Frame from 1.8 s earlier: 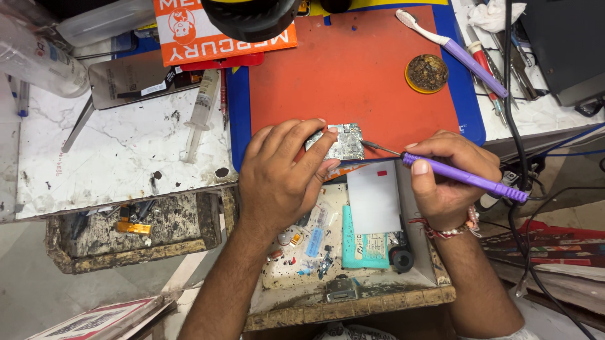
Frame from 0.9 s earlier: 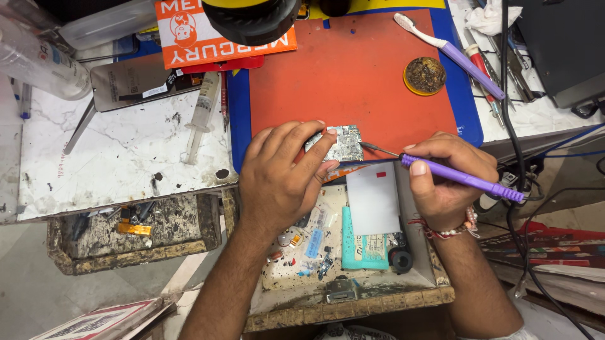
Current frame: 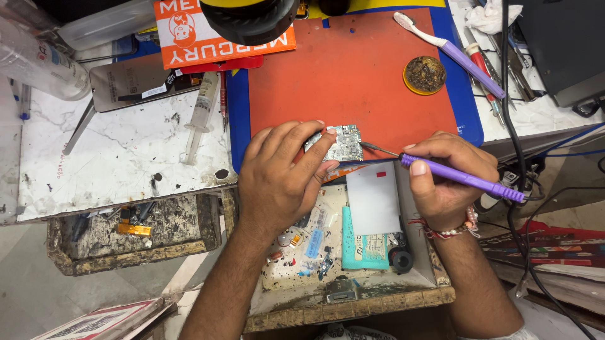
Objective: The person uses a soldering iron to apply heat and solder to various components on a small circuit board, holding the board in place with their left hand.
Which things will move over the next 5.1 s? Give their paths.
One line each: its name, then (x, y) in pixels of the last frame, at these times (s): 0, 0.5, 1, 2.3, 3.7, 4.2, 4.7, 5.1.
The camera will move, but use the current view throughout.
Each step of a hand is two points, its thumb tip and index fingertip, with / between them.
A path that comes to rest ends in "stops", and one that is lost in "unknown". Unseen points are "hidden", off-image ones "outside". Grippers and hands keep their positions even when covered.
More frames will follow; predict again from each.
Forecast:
purple soldering iron: (444, 171) (444, 171) (445, 171) (444, 172) (445, 169) (442, 168) (443, 163) (553, 72)
right hand: (414, 157)/(414, 150) (414, 157)/(414, 150) (414, 157)/(414, 150) (415, 157)/(415, 149) (415, 153)/(415, 149) (414, 152)/(412, 148) (417, 146)/(415, 142) (520, 58)/(513, 59)

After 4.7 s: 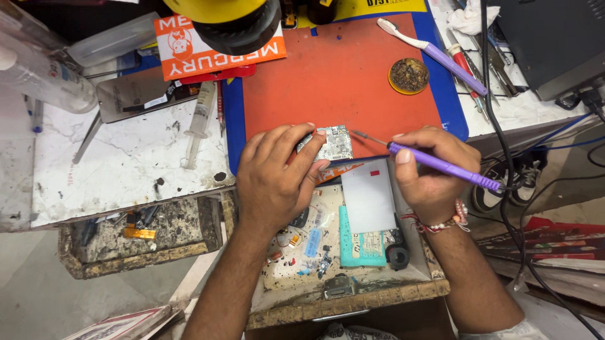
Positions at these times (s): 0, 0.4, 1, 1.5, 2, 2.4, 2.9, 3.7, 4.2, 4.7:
purple soldering iron: (428, 160) (528, 71) (512, 85) (443, 120) (437, 126) (436, 125) (434, 126) (443, 124) (440, 122) (438, 123)
small circuit board: (329, 144) (333, 144) (332, 142) (332, 143) (333, 142) (333, 141) (334, 138) (340, 132) (335, 132) (335, 132)
left hand: (327, 164)/(320, 136) (330, 162)/(321, 132) (330, 160)/(322, 128) (328, 159)/(321, 128) (329, 160)/(321, 131) (329, 158)/(322, 130) (347, 162)/(326, 119) (352, 151)/(341, 115) (346, 150)/(336, 114) (346, 150)/(335, 114)
right hand: (403, 144)/(401, 140) (497, 58)/(491, 60) (469, 75)/(462, 76) (424, 130)/(414, 117) (414, 133)/(407, 119) stops

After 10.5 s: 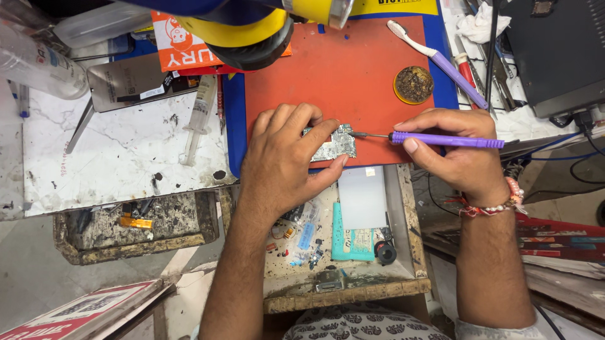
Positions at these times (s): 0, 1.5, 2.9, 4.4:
small circuit board: (333, 144) (333, 144) (336, 142) (344, 147)
left hand: (342, 162)/(334, 126) (336, 162)/(336, 129) (348, 159)/(333, 120) (354, 187)/(338, 95)

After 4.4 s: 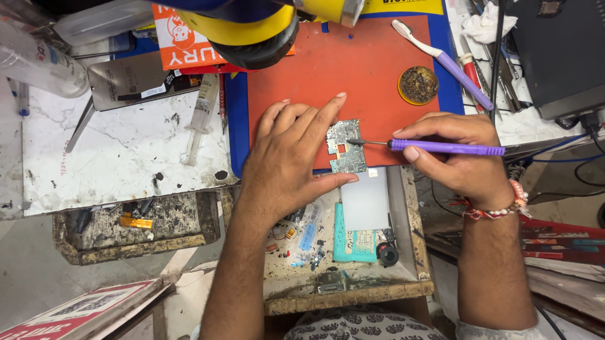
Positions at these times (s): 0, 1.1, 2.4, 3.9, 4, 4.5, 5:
left hand: (355, 187)/(339, 94) (346, 182)/(342, 101) (353, 179)/(337, 111) (338, 167)/(335, 121) stops

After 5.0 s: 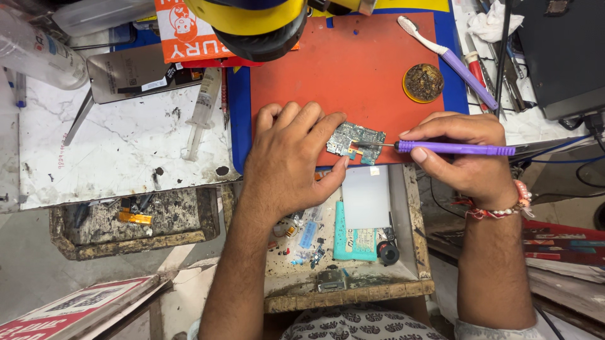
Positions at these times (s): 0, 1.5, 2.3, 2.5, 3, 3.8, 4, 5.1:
purple soldering iron: (433, 147) (434, 145) (431, 148) (431, 149) (433, 146) (448, 132) (447, 133) (445, 138)
left hand: (343, 163)/(339, 117) (342, 164)/(340, 118) (343, 164)/(340, 118) (342, 164)/(341, 117) (345, 167)/(339, 96) (377, 173)/(339, 96) (373, 167)/(343, 94) (328, 164)/(346, 83)
right hand: (413, 149)/(409, 135) (415, 147)/(411, 133) (411, 150)/(406, 136) (410, 150)/(406, 136) (413, 148)/(410, 134) (427, 129)/(424, 120) (425, 131)/(423, 122) (423, 139)/(419, 128)

